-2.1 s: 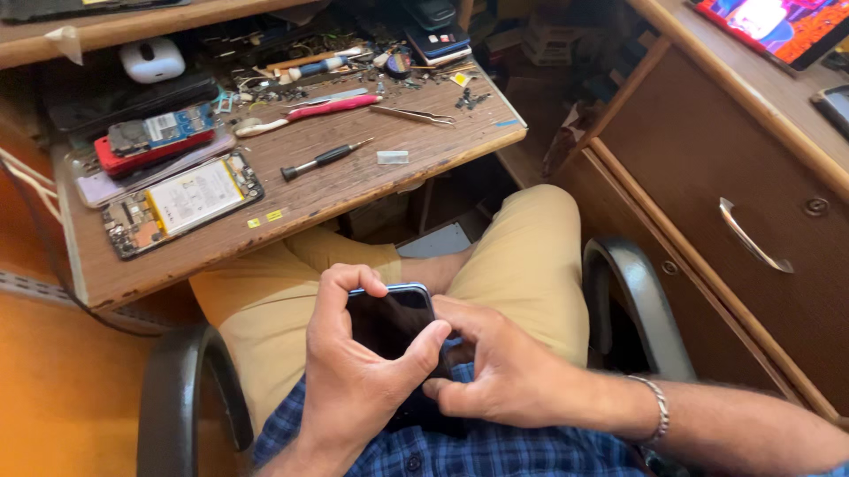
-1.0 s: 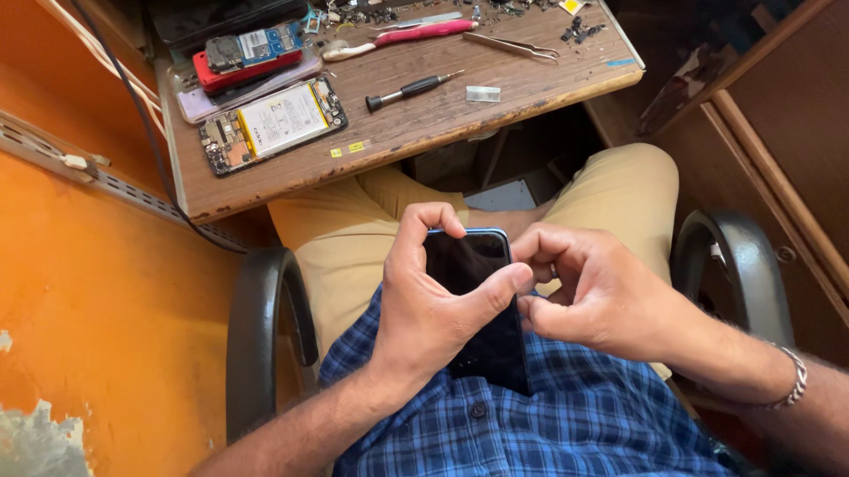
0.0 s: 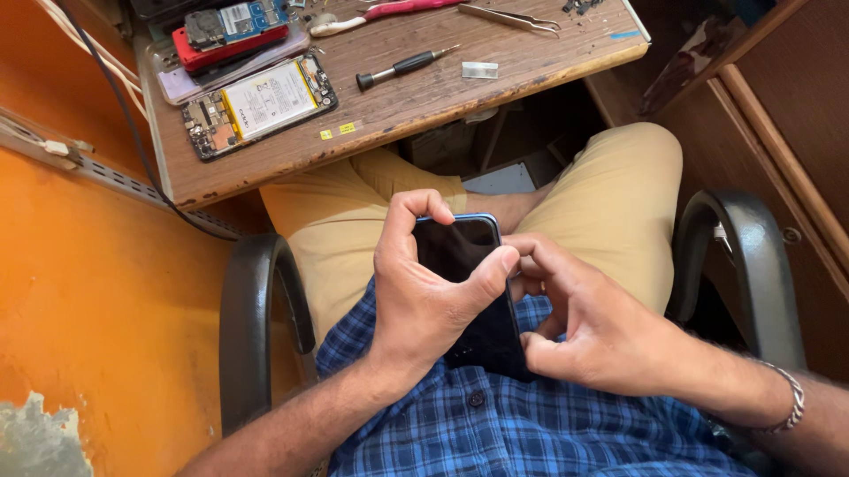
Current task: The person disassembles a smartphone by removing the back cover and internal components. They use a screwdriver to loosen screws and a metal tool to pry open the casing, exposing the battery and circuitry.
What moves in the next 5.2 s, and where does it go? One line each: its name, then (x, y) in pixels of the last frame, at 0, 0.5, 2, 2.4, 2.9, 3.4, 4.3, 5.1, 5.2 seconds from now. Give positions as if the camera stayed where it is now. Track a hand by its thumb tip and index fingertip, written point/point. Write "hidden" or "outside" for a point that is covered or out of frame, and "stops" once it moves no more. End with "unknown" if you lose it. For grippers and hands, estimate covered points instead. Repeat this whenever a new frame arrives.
smartphone: (474, 298) (476, 300) (467, 298) (451, 311) (435, 310) (432, 300) (430, 300) (451, 311) (454, 310)
blue phone housing frame: (488, 294) (490, 298) (496, 293) (463, 309) (440, 309) (436, 299) (450, 308) stops
black motherboard cover: hidden hidden hidden hidden (439, 361) (421, 362) (405, 370) (416, 368) (418, 367)
left hand: (510, 253)/(449, 221) (511, 257)/(449, 221) (496, 250)/(433, 216) (433, 260)/(422, 207) (403, 247)/(453, 190) (410, 232)/(473, 203) (423, 225)/(498, 214) (445, 217)/(480, 222) (454, 224)/(489, 233)
right hand: (530, 344)/(488, 247) (524, 307)/(496, 275) (536, 388)/(498, 290) (503, 366)/(486, 235) (470, 266)/(429, 197) (486, 229)/(468, 209) (498, 254)/(495, 226) (490, 328)/(410, 303) (495, 301)/(413, 298)

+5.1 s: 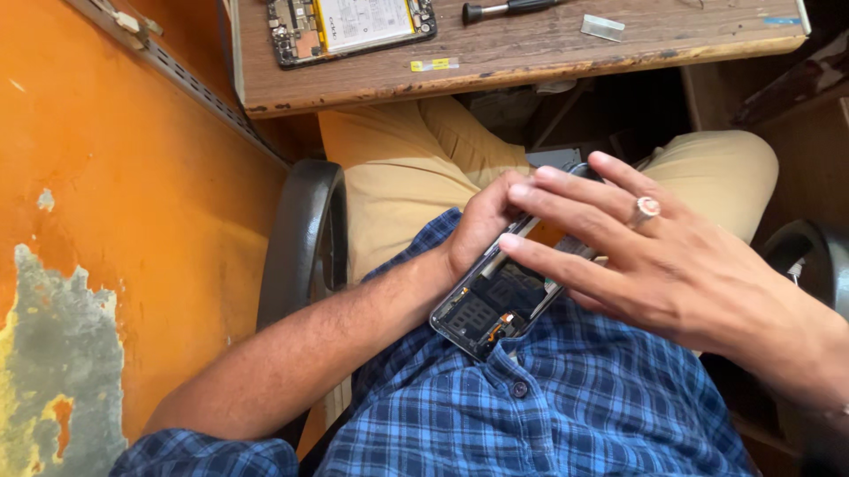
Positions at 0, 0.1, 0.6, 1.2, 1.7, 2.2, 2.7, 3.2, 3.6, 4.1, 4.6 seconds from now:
smartphone: (525, 268) (528, 268) (530, 275) (556, 242) (591, 189) (607, 198) (596, 225) (587, 222) (583, 221) (574, 224) (568, 223)
blue phone housing frame: (525, 268) (528, 268) (530, 275) (556, 242) (591, 189) (607, 198) (599, 225) (593, 223) (600, 220) (598, 217) (578, 231)
black motherboard cover: (478, 315) (478, 315) (481, 309) (496, 227) (566, 147) (598, 141) hidden hidden hidden hidden (578, 164)
left hand: (533, 174)/(571, 187) (541, 183)/(577, 200) (557, 171)/(589, 199) (539, 168)/(596, 218) (480, 132)/(571, 105) (600, 246)/(584, 78) (610, 235)/(577, 108) (600, 239)/(563, 108) (604, 258)/(565, 109) (575, 250)/(564, 110) (557, 250)/(580, 112)
right hand: (567, 291)/(503, 246) (578, 267)/(505, 242) (575, 314)/(531, 224) (571, 295)/(590, 187) (579, 266)/(634, 157) (578, 277)/(620, 176) (646, 241)/(663, 151) (610, 283)/(609, 274) (612, 275)/(620, 274) (620, 269)/(623, 267) (629, 197)/(645, 155)

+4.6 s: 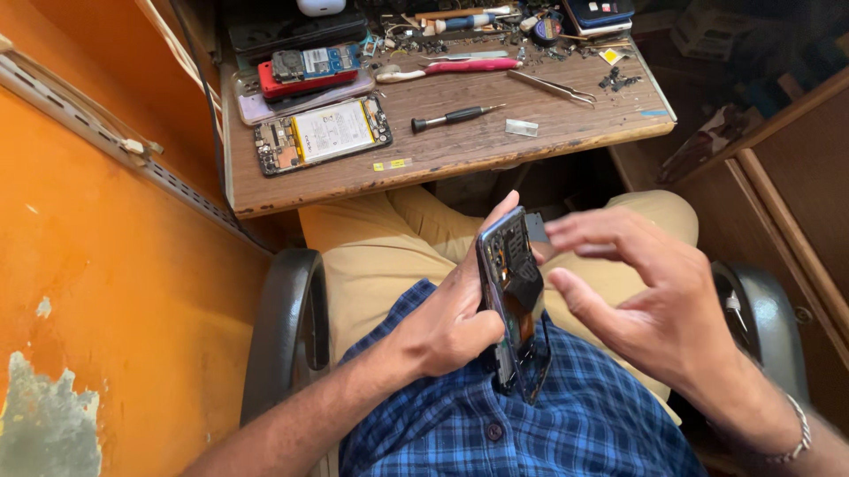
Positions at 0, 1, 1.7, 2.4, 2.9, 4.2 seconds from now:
smartphone: (511, 298) (511, 315) (509, 313) (501, 303) stops
blue phone housing frame: (520, 305) (543, 323) (560, 320) (579, 301) (604, 285) (412, 64)
black motherboard cover: (512, 245) (526, 255) (510, 251) (494, 246) (498, 246) (466, 245)
left hand: (503, 324)/(508, 200) (509, 319)/(528, 221) (511, 325)/(517, 210) (492, 307)/(525, 219) (477, 305)/(513, 201) (463, 289)/(526, 260)
right hand: (554, 275)/(560, 238) (511, 292)/(494, 202) (530, 286)/(487, 213) (536, 250)/(505, 191) (584, 215)/(532, 185) (474, 2)/(442, 11)

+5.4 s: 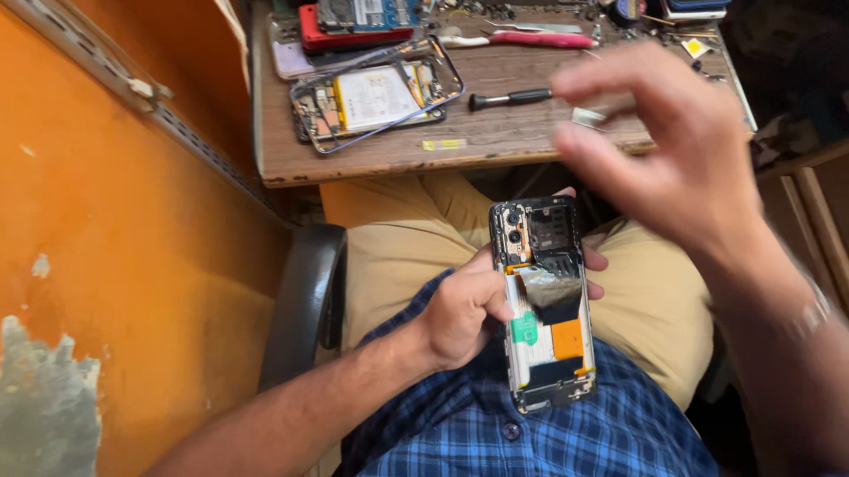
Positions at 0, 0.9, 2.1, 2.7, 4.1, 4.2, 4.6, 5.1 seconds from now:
smartphone: (544, 305) (585, 336) (564, 322) (557, 314) (570, 309) stops
black motherboard cover: (549, 231) (659, 229) (471, 71) (414, 70) stops
left hand: (504, 303)/(569, 214) (544, 336)/(628, 267) (522, 324)/(605, 228) (514, 323)/(601, 224) (527, 321)/(577, 262) stops
right hand: (567, 143)/(573, 90) (693, 230)/(687, 220) (473, 51)/(492, 59) (541, 46)/(547, 28) (635, 297)/(645, 271) (631, 294)/(642, 268) (634, 292)/(643, 267) (631, 289)/(641, 274)

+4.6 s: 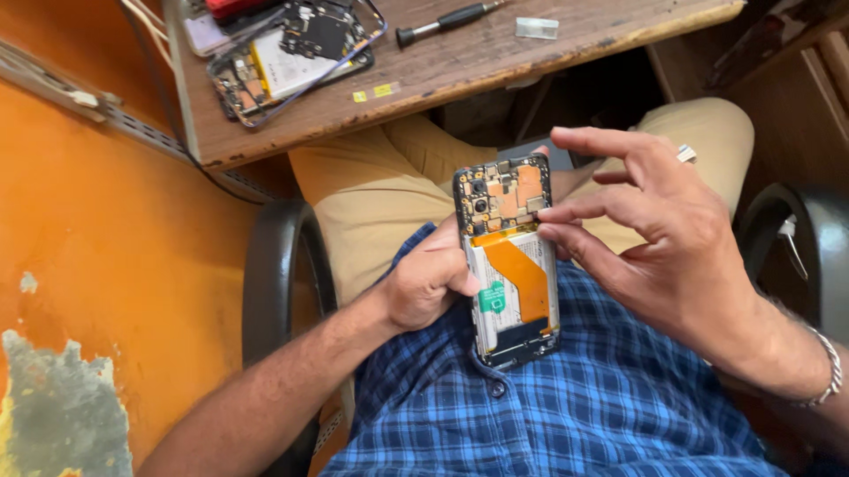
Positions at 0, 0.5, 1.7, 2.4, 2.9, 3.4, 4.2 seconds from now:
smartphone: (508, 261) (509, 260) (478, 242) (458, 227) (460, 232) (510, 260) (516, 266)
left hand: (467, 280)/(522, 214) (467, 278)/(519, 211) (435, 264)/(500, 139) (409, 248)/(476, 124) (414, 251)/(480, 127) (477, 271)/(527, 213) (479, 301)/(546, 225)
right hand: (548, 232)/(546, 203) (551, 228)/(559, 210) (532, 362)/(530, 343) (530, 370)/(514, 356) (533, 372)/(514, 356) (540, 269)/(540, 243) (539, 287)/(545, 246)

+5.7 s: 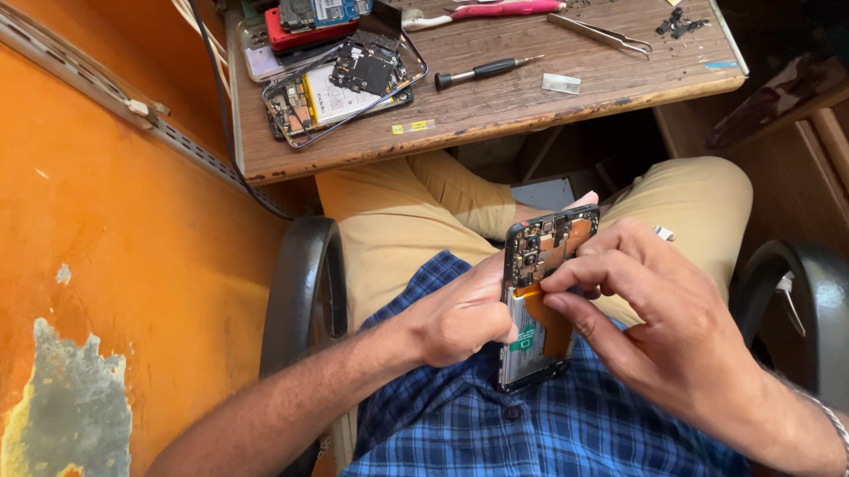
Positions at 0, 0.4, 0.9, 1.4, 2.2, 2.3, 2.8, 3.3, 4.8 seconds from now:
smartphone: (544, 298) (545, 300) (542, 298) (541, 299) (538, 295) (535, 292) (559, 285) (451, 211) (497, 261)
black precision screwdriver: (487, 70) (487, 70) (487, 70) (487, 70) (487, 70) (487, 70) (487, 70) (476, 76) (642, 364)
left hand: (507, 329)/(571, 234) (509, 332)/(564, 276) (510, 326)/(573, 246) (516, 311)/(576, 251) (507, 307)/(574, 257) (513, 288)/(568, 254) (519, 236)/(600, 268) (376, 170)/(489, 170) (446, 218)/(530, 226)
right hand: (558, 304)/(561, 277) (563, 307)/(566, 283) (575, 300)/(551, 271) (582, 289)/(546, 264) (600, 289)/(574, 251) (607, 314)/(595, 272) (630, 376)/(618, 350) (504, 73)/(501, 46) (617, 368)/(719, 351)

